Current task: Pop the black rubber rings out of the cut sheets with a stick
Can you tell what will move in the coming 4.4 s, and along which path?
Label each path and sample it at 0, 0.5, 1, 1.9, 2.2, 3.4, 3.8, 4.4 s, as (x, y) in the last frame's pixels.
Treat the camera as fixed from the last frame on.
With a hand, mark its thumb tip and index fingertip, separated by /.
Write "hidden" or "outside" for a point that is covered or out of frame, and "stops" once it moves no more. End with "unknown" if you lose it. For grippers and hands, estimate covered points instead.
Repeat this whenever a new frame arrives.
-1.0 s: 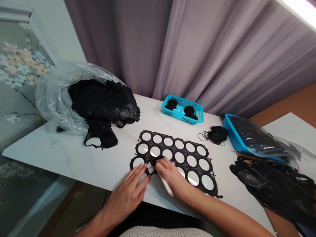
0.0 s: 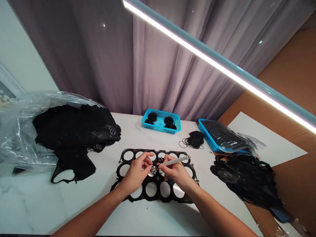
white flat stick: (175, 161) (175, 160) (181, 153) (188, 158) (181, 156) (168, 200) (178, 183) (209, 167)
bunch of black rubber rings: (156, 168) (160, 159) (164, 156) (169, 152) (166, 156) (159, 182) (172, 162) (195, 165)
left hand: (151, 166)/(155, 156) (161, 164)/(160, 153) (154, 163)/(155, 156) (152, 154)/(151, 150) (156, 157)/(155, 152) (142, 212)/(151, 200) (140, 211)/(150, 200) (135, 197)/(143, 184)
right hand: (158, 165)/(166, 169) (157, 164)/(166, 167) (167, 155)/(174, 159) (177, 151)/(179, 152) (171, 154)/(174, 157) (156, 198)/(160, 202) (170, 170)/(170, 176) (197, 163)/(200, 165)

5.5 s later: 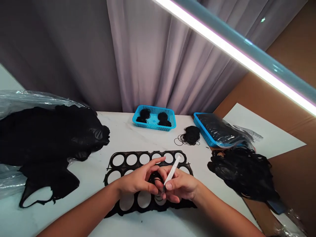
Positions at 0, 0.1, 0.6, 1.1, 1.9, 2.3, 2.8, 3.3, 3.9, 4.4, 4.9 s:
white flat stick: (172, 170) (177, 167) (188, 158) (193, 157) (201, 152) (224, 154) (197, 152) (193, 152) (201, 145) (202, 168) (201, 173)
bunch of black rubber rings: (156, 178) (162, 171) (166, 158) (165, 152) (145, 111) stops
bunch of black rubber rings: hidden hidden hidden hidden hidden hidden hidden hidden (193, 141) (189, 167) (188, 166)
left hand: (162, 196)/(167, 159) (163, 178)/(166, 154) (162, 155)/(163, 144) (165, 147)/(165, 138) (145, 119)/(145, 115) (146, 115)/(145, 112) (177, 170)/(180, 159) (177, 174)/(183, 161) (176, 173)/(181, 162) (175, 191)/(186, 178) (176, 190)/(186, 178)
right hand: (168, 189)/(167, 182) (173, 178)/(172, 175) (184, 163)/(183, 163) (181, 157)/(183, 159) (188, 150)/(187, 155) (205, 146)/(209, 151) (186, 154)/(188, 157) (183, 155)/(186, 158) (196, 143)/(194, 144) (189, 170)/(191, 174) (188, 174)/(191, 178)

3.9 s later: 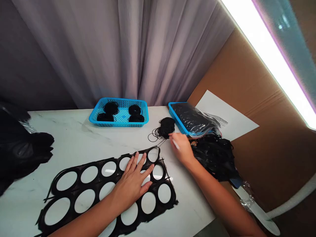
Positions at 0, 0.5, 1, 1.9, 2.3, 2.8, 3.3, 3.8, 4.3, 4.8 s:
white flat stick: (175, 143) (175, 171) (174, 177) (186, 200) (185, 205) (208, 176) (168, 208) (170, 215) (183, 169) (162, 180)
bunch of black rubber rings: (167, 139) (162, 173) (162, 172) (167, 194) (167, 195) (188, 169) (150, 206) (150, 207) (169, 166) (145, 182)
left hand: (150, 180)/(155, 166) (149, 202)/(160, 185) (150, 201)/(160, 185) (154, 230)/(169, 209) (153, 229)/(168, 210) (151, 235)/(168, 213) outside/(151, 223) outside/(151, 224) outside/(150, 227) (139, 217)/(148, 194)
right hand: (169, 142)/(167, 143) (162, 178)/(164, 181) (162, 181)/(165, 185) (171, 203)/(172, 208) (170, 205)/(174, 213) (193, 166)/(190, 168) (152, 217)/(160, 222) (153, 218)/(160, 225) (172, 165)/(169, 165) (148, 187)/(154, 191)

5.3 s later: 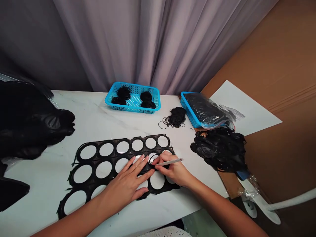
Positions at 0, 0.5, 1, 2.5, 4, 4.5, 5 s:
white flat stick: (169, 162) (172, 163) (177, 159) (163, 141) (149, 143) (149, 144) (169, 119)
bunch of black rubber rings: (154, 160) (163, 153) (154, 168) (154, 138) (138, 146) (137, 146) (162, 118)
left hand: (147, 187)/(156, 170) (147, 185)/(156, 172) (159, 171)/(157, 144) (143, 163)/(150, 151) (136, 174)/(137, 156) stops
right hand: (156, 166)/(163, 170) (164, 152)/(162, 154) (159, 163)/(164, 169) (152, 147)/(158, 148) (138, 151)/(146, 151) (138, 152)/(144, 153) (161, 119)/(162, 122)

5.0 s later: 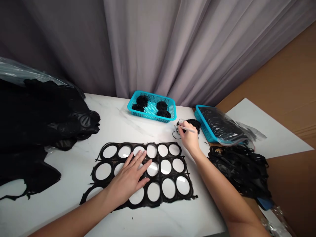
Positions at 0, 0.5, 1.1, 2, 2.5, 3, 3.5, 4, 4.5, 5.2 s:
white flat stick: (186, 128) (169, 169) (169, 171) (195, 145) (202, 160) (215, 160) (201, 169) (172, 194) (171, 196) (183, 159)
bunch of black rubber rings: (179, 126) (154, 170) (153, 169) (176, 149) (192, 157) (202, 156) (184, 170) (167, 182) (167, 185) (176, 155)
single thin black rubber ring: hidden hidden hidden (170, 146) (171, 146) (172, 144) (182, 172) hidden hidden hidden
left hand: (149, 176)/(153, 161) (149, 201)/(155, 181) (150, 201)/(157, 181) (148, 178)/(152, 164) (138, 146)/(139, 137) (171, 137)/(170, 131) (178, 155)/(179, 159) (144, 220)/(153, 204) (142, 220)/(152, 205) (139, 225)/(152, 208)
right hand: (178, 127)/(178, 130) (157, 176)/(162, 179) (156, 177)/(162, 181) (178, 146)/(185, 149) (201, 157)/(203, 157) (206, 154)/(210, 156) (191, 173)/(193, 174) (157, 200)/(163, 205) (156, 200)/(162, 207) (170, 157)/(172, 162)

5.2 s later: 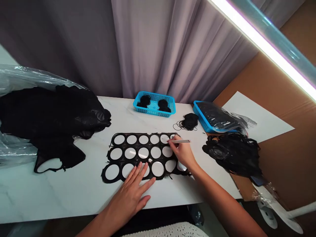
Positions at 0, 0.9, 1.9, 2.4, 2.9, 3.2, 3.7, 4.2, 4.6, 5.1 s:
white flat stick: (180, 142) (157, 173) (154, 150) (154, 163) (163, 126) (154, 138) (153, 140) (152, 150) (164, 124) (175, 131)
bunch of black rubber rings: (174, 139) (147, 165) (142, 153) (143, 153) (153, 128) (144, 139) (143, 139) (143, 139) (152, 129) (159, 133)
left hand: (146, 191)/(155, 179) (137, 196)/(143, 181) (139, 174)/(143, 161) (139, 175)/(142, 162) (139, 169)/(141, 156) (141, 159)/(143, 147) (141, 159)/(143, 147) (141, 160)/(143, 148) (141, 150)/(142, 138) (159, 140)/(159, 126)
right hand: (169, 141)/(171, 144) (146, 178)/(149, 180) (144, 158)/(150, 158) (145, 162)/(148, 166) (154, 127)/(158, 130) (145, 143)/(149, 144) (144, 144)/(147, 146) (146, 142)/(145, 144) (154, 126)/(160, 129) (161, 136)/(168, 139)

